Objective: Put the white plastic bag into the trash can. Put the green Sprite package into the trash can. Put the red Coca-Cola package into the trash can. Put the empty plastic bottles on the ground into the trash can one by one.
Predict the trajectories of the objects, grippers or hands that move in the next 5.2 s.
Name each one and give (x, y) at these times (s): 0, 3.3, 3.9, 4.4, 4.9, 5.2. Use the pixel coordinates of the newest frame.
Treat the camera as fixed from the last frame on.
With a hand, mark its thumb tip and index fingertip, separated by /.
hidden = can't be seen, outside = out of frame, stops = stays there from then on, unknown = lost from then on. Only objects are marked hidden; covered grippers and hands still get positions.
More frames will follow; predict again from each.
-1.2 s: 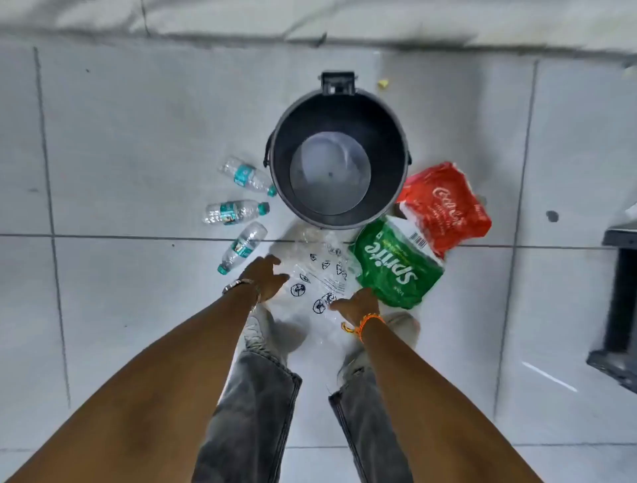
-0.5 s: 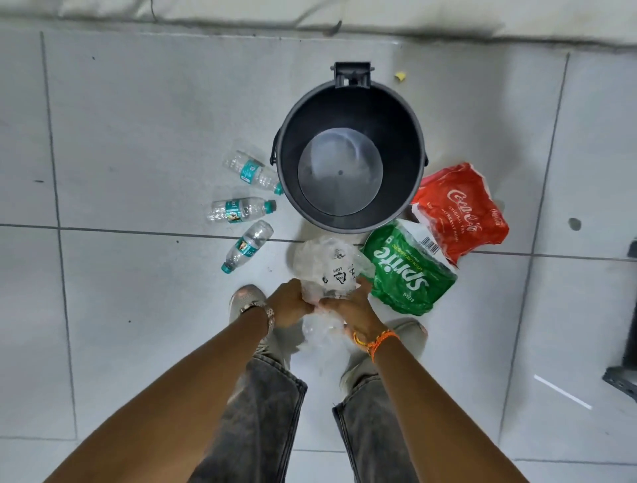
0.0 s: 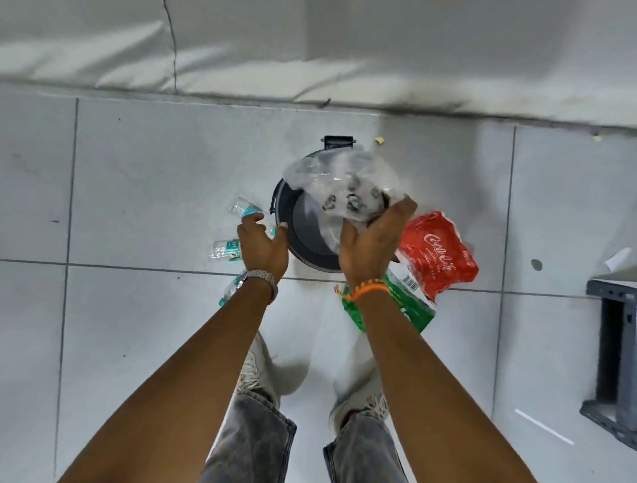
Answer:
red Coca-Cola package: (438, 253) (451, 243) (346, 199) (357, 208) stops
clear plastic bottle with teal label: (233, 287) (233, 287) (233, 287) (226, 295) (233, 291) (285, 229)
left hand: (283, 225)/(265, 217) (282, 229)/(274, 204) (281, 231)/(279, 201) (190, 276)/(194, 263) (183, 286)/(188, 276) (186, 290)/(190, 279)
right hand: (346, 214)/(389, 188) (437, 248)/(475, 228) (343, 221)/(348, 203) (236, 307)/(225, 286) (249, 290)/(237, 277) (282, 250)/(305, 219)

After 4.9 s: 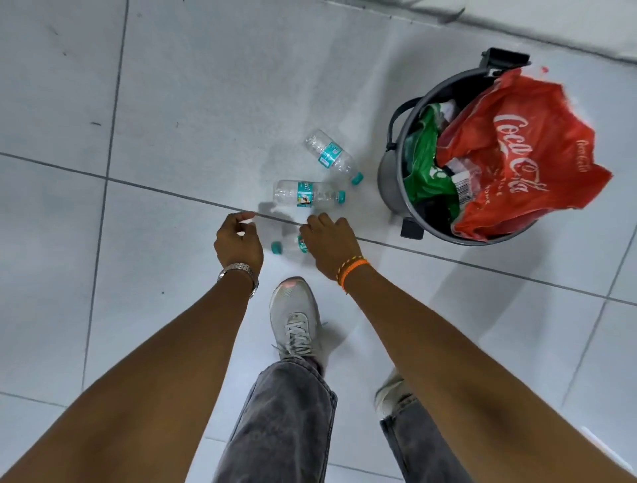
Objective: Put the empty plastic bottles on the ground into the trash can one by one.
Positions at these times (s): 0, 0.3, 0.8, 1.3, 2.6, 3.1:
clear plastic bottle with teal label: (301, 243) (452, 164) (452, 173) (452, 180) stops
clear plastic bottle with teal label: (308, 194) (308, 194) (308, 194) (312, 200) (478, 162) (478, 162)
clear plastic bottle with teal label: (332, 156) (332, 156) (332, 156) (332, 156) (334, 156) (361, 161)
left hand: (248, 226)/(254, 215) (255, 231)/(261, 219) (306, 201)/(314, 189) (260, 222)/(267, 211) (268, 289)/(252, 270) (282, 156)/(243, 160)
right hand: (322, 244)/(309, 227) (448, 195)/(503, 150) (456, 148)/(472, 135) (312, 206)/(307, 187) (322, 174)/(320, 137) (360, 181)/(389, 150)

